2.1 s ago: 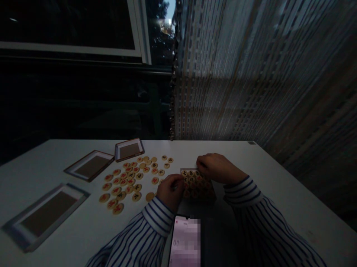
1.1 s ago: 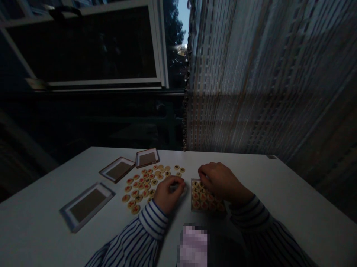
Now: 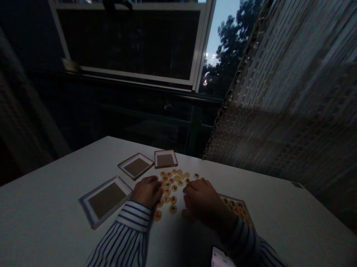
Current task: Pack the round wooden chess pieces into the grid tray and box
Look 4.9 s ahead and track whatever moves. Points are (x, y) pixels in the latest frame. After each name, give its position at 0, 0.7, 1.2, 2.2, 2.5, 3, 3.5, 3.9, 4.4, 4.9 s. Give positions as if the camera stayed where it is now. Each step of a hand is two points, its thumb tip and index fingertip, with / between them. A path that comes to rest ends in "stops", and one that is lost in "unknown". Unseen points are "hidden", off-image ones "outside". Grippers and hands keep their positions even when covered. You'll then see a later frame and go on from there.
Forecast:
round wooden chess piece with red character: hidden hidden (162, 184) (164, 185) (166, 184) (172, 185) (189, 195) (199, 194) (216, 193) (220, 204)
left hand: (161, 189)/(162, 184) (162, 192)/(161, 187) (162, 193)/(161, 187) (164, 187)/(163, 180) (166, 186)/(166, 179) (171, 190)/(173, 181) (188, 198)/(190, 191) (198, 198)/(199, 190) (217, 197)/(214, 189) (220, 210)/(217, 200)
right hand: (188, 197)/(186, 195) (181, 201)/(178, 199) (180, 203)/(178, 201) (180, 203)/(178, 202) (182, 202)/(179, 199) (196, 190)/(193, 186) (220, 186)/(215, 182) (223, 189)/(220, 189) (231, 188)/(226, 188) (231, 200)/(227, 199)

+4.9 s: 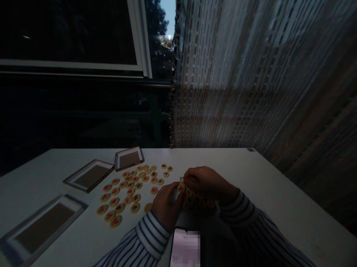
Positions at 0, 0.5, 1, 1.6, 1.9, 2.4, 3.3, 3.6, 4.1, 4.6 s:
left hand: (181, 193)/(178, 184) (182, 193)/(178, 184) (179, 188)/(176, 184) (178, 188)/(178, 184) (180, 188)/(177, 182) (180, 187)/(176, 184) (177, 187)/(177, 181) stops
right hand: (187, 181)/(185, 182) (186, 184)/(181, 183) (184, 181)/(179, 182) (182, 184)/(179, 182) (182, 183)/(179, 182) (182, 183)/(179, 182) (182, 184)/(181, 184) (183, 184)/(180, 183) stops

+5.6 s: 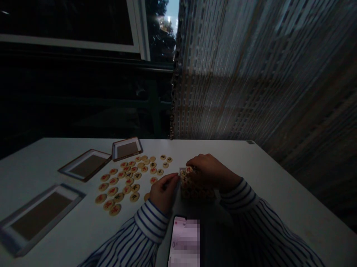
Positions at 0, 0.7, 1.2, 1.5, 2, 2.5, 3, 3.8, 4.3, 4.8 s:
left hand: (178, 178)/(178, 175) (180, 181)/(181, 178) (180, 181)/(181, 178) (180, 181)/(182, 179) (180, 181)/(182, 179) (180, 181)/(182, 179) (180, 181)/(182, 179) (181, 181)/(183, 179) (180, 181)/(181, 179) (182, 183)/(184, 182)
right hand: (191, 174)/(187, 167) (194, 178)/(191, 173) (194, 178)/(194, 177) (195, 178)/(195, 178) (197, 178)/(193, 177) (196, 179)/(195, 178) (196, 179)/(195, 178) (196, 179)/(195, 177) (199, 162)/(197, 163) (197, 160)/(197, 161)

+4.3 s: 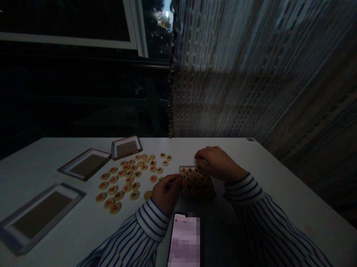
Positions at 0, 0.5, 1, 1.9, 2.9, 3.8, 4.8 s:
left hand: (180, 179)/(181, 177) (181, 181)/(184, 180) (187, 189)/(191, 186) (140, 163)/(141, 162) (141, 169)/(140, 166) (144, 171)/(146, 167) (146, 172)/(147, 172)
right hand: (199, 159)/(197, 160) (197, 158)/(197, 159) (195, 159)/(194, 160) (194, 154)/(191, 153) (159, 148)/(158, 144) (153, 168)/(150, 163) (154, 168)/(151, 164)

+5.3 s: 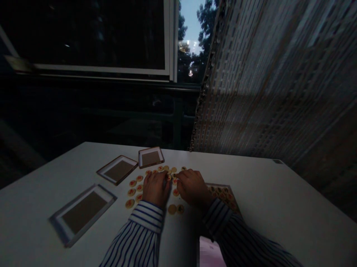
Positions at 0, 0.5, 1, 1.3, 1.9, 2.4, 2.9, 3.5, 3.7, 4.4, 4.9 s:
round wooden chess piece with red character: (168, 177) (170, 177) (174, 178) (177, 180) (186, 183) (200, 179) (205, 188) stops
left hand: (169, 179)/(168, 173) (171, 180)/(170, 173) (174, 180)/(173, 175) (177, 183)/(176, 177) (186, 187)/(185, 180) (200, 182)/(198, 173) (204, 192)/(203, 184) (206, 194)/(202, 184) (203, 190)/(201, 184) (202, 189)/(201, 187) (200, 188)/(201, 188)
right hand: (179, 182)/(176, 178) (182, 177)/(178, 172) (190, 172)/(186, 167) (199, 174)/(195, 169) (209, 176)/(204, 171) (214, 174)/(208, 172) (213, 184)/(209, 184) (212, 184)/(207, 185) (211, 183)/(207, 184) (209, 192)/(205, 187) (208, 191)/(206, 187)

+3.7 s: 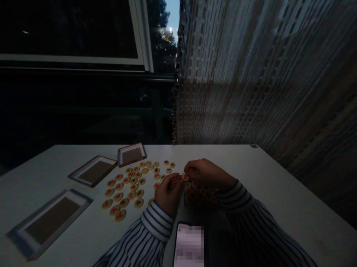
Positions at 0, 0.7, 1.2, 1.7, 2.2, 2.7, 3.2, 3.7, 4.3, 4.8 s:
left hand: (182, 181)/(179, 175) (181, 180)/(181, 178) stops
right hand: (188, 173)/(185, 174) (186, 181)/(183, 177) (186, 181)/(185, 177) (191, 181)/(190, 179) (190, 183)/(191, 181) (191, 183)/(190, 181) (192, 183)/(191, 181) (192, 183)/(192, 182) (192, 183)/(192, 182) (192, 175)/(193, 175)

